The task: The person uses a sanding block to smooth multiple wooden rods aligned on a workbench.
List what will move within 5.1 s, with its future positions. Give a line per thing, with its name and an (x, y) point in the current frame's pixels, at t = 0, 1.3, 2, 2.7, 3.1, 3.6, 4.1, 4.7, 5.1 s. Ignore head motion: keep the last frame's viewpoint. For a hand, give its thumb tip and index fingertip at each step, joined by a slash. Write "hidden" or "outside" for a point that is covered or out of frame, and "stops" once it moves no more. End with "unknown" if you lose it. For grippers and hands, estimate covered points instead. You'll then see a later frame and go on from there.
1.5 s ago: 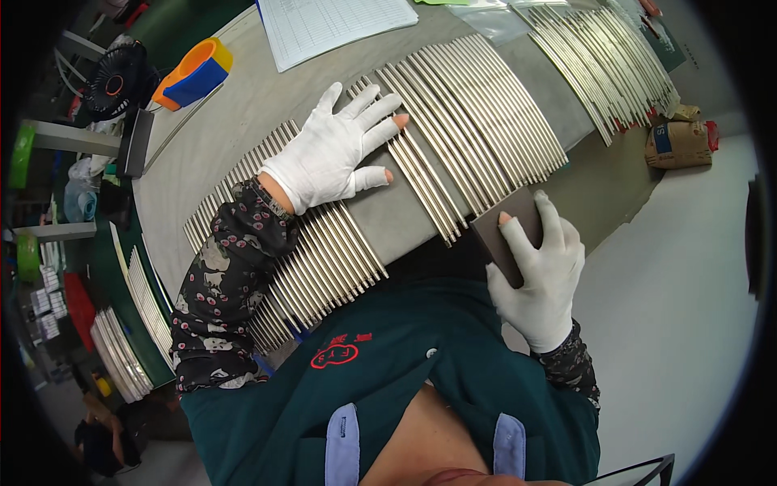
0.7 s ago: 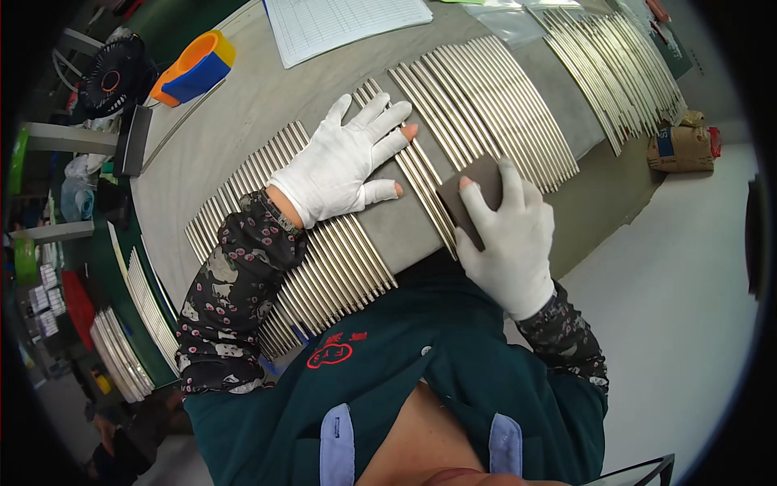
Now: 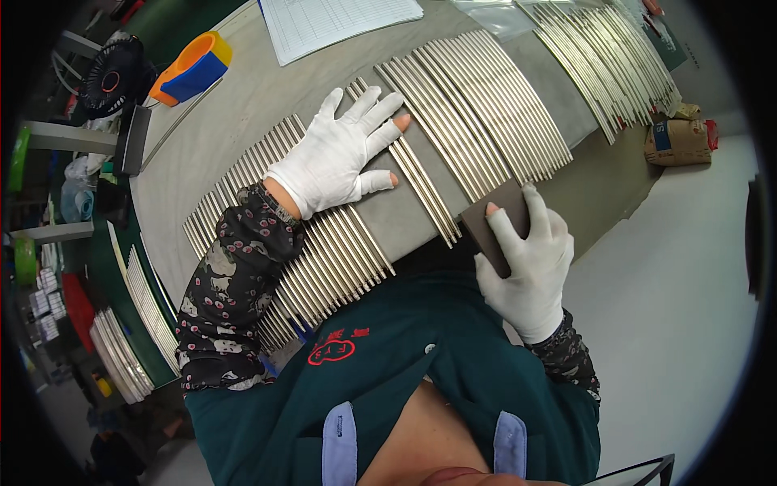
dark brown sanding block: (500, 226) (492, 236) (468, 211) (451, 196) (471, 225) (485, 240) (461, 224) (485, 228) (515, 218)
thin shiny rod: (407, 158) (404, 159) (402, 162) (392, 165) stops
thin shiny rod: (413, 154) (411, 156) (408, 158) (399, 161) stops
thin shiny rod: (419, 151) (417, 152) (414, 155) (405, 158) (410, 157) (405, 159) (403, 162) (404, 159) (435, 135)
left hand: (399, 186)/(405, 115) (393, 192)/(398, 119) (388, 195)/(397, 121) (378, 198)/(382, 126) (379, 196)/(381, 126) (384, 208)/(394, 136) (382, 213)/(392, 141) (382, 204)/(395, 134) unknown
right hand: (486, 258)/(490, 210) (480, 271)/(484, 221) (459, 241)/(459, 194) (444, 226)/(441, 181) (463, 258)/(460, 212) (473, 277)/(474, 229) (452, 254)/(452, 207) (478, 264)/(476, 216) (504, 247)/(507, 199)

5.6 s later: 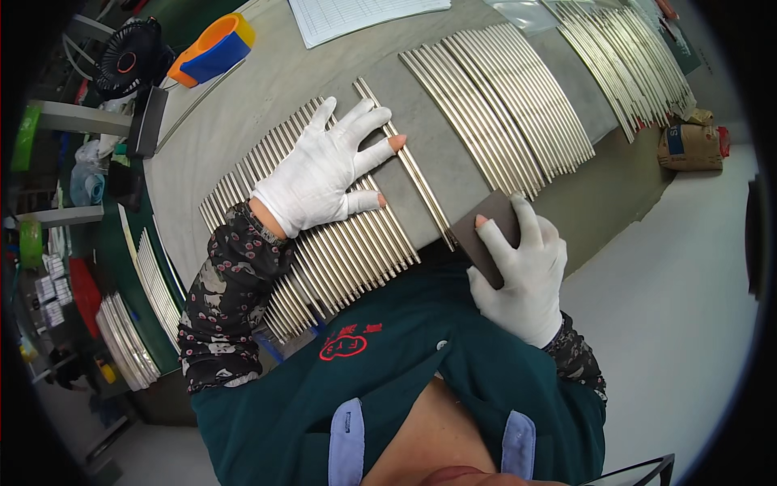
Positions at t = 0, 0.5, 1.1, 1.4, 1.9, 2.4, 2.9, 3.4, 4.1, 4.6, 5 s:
dark brown sanding block: (489, 237) (481, 246) (493, 244) (455, 186) (503, 225) (470, 243) (451, 202) (474, 253) (472, 242) (468, 236) (452, 222)
thin shiny rod: (414, 156) (410, 160) (415, 155) (418, 154) (422, 153) (446, 136) stops
left hand: (382, 203)/(400, 135) (391, 213)/(406, 135) (401, 197)/(416, 123) unknown
right hand: (480, 273)/(480, 226) (469, 276)/(469, 232) (481, 278)/(485, 230) (446, 217)/(446, 171) (492, 254)/(497, 206) (460, 278)/(460, 231) (443, 234)/(441, 185) (467, 290)/(463, 246) (469, 277)/(462, 231) (463, 272)/(456, 227) (449, 256)/(443, 211)

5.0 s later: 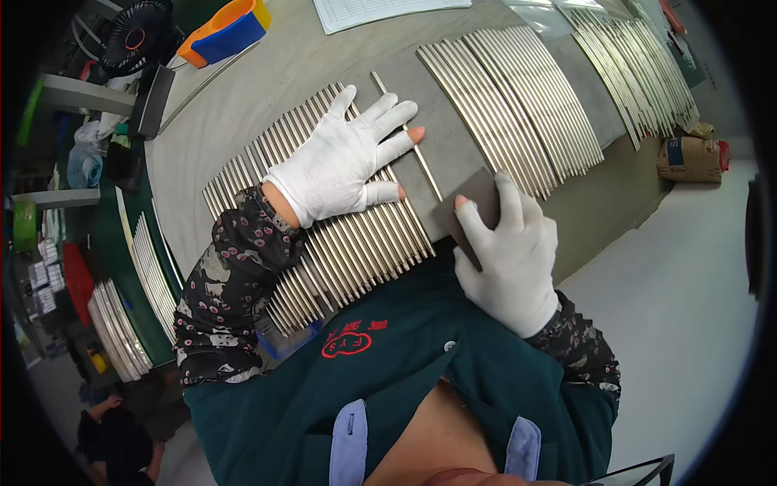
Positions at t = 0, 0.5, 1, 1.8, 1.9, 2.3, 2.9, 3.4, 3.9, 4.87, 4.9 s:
dark brown sanding block: (471, 216) (485, 240) (470, 219) (487, 249) (481, 248) (459, 221) (551, 231) (526, 251) (526, 217) (545, 232) (543, 228)
thin shiny rod: (421, 157) (421, 157) (417, 160) (411, 165) (409, 164) (407, 163) (405, 161) (459, 143) hidden hidden hidden
right hand: (466, 251)/(464, 204) (480, 278)/(476, 232) (465, 254)/(463, 209) (481, 287)/(480, 239) (477, 285)/(473, 238) (456, 255)/(452, 210) (532, 261)/(552, 215) (506, 279)/(526, 237) (508, 244)/(524, 197) (520, 265)/(533, 217) (521, 264)/(535, 216)

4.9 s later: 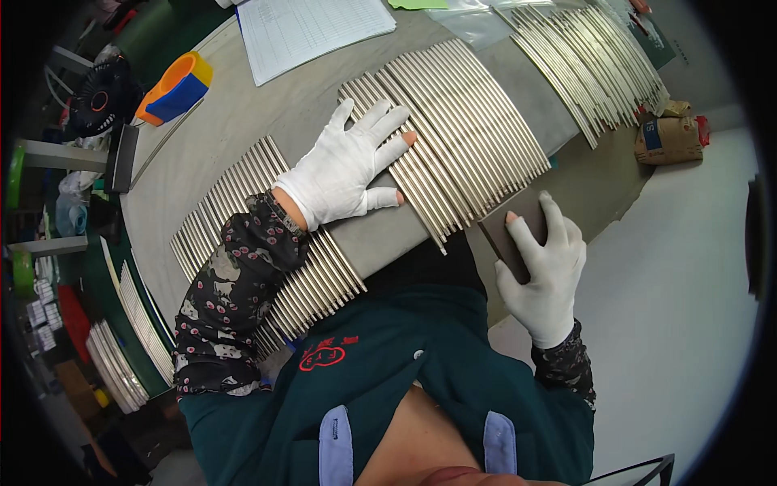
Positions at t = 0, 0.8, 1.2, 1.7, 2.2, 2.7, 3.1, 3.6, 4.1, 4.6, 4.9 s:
dark brown sanding block: (516, 232) (466, 178) (506, 231) (479, 208) (460, 175) (479, 224) (491, 262) (497, 247) (462, 180) (509, 255) (484, 247)
right hand: (502, 269)/(505, 222) (465, 210)/(463, 166) (497, 261)/(501, 212) (472, 237)/(472, 191) (453, 205)/(451, 159) unknown

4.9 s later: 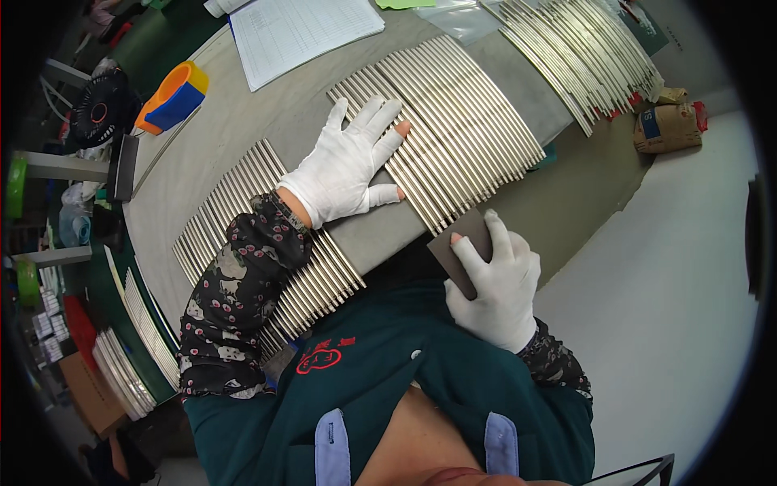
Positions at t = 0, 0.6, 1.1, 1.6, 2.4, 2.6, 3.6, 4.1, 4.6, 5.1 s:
dark brown sanding block: (466, 252) (497, 246) (498, 249) (498, 248) (497, 248) (500, 249) (471, 242) (476, 252) (470, 252) (480, 255)
batch of shiny rods: (290, 233) (290, 233) (290, 233) (290, 233) (290, 233) (290, 233) (309, 228) (356, 192) (357, 187) (366, 183)
left hand: (400, 193)/(406, 121) (433, 173)/(430, 113) (449, 153)/(449, 100) (465, 141)/(464, 89) (388, 168)/(384, 102) unknown
right hand: (456, 285)/(456, 242) (485, 275)/(490, 233) (487, 274)/(493, 235) unknown

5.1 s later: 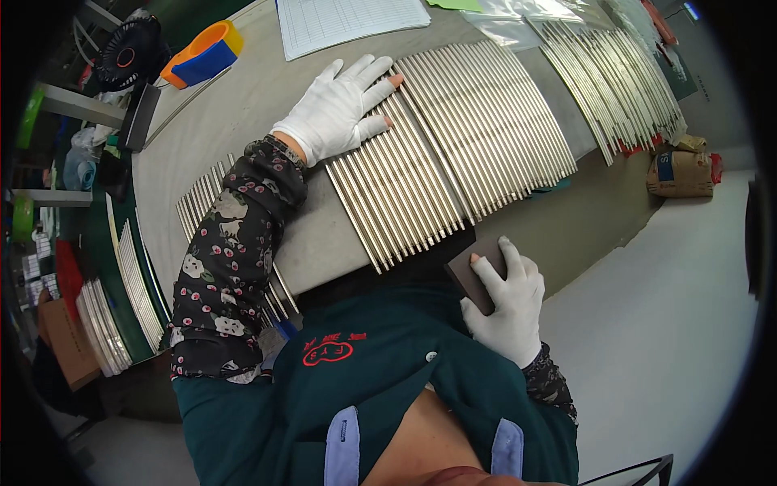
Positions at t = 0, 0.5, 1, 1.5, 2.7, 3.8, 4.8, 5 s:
dark brown sanding block: (481, 273) (504, 252) (493, 236) (484, 229) (520, 248) (474, 221) (459, 207) (459, 198)
right hand: (470, 305)/(475, 260) (490, 285)/(503, 235) (480, 267)/(490, 217) (470, 261)/(478, 210) (502, 283)/(517, 232) (461, 243)/(462, 194) (451, 236)/(453, 187) (452, 230)/(452, 180)

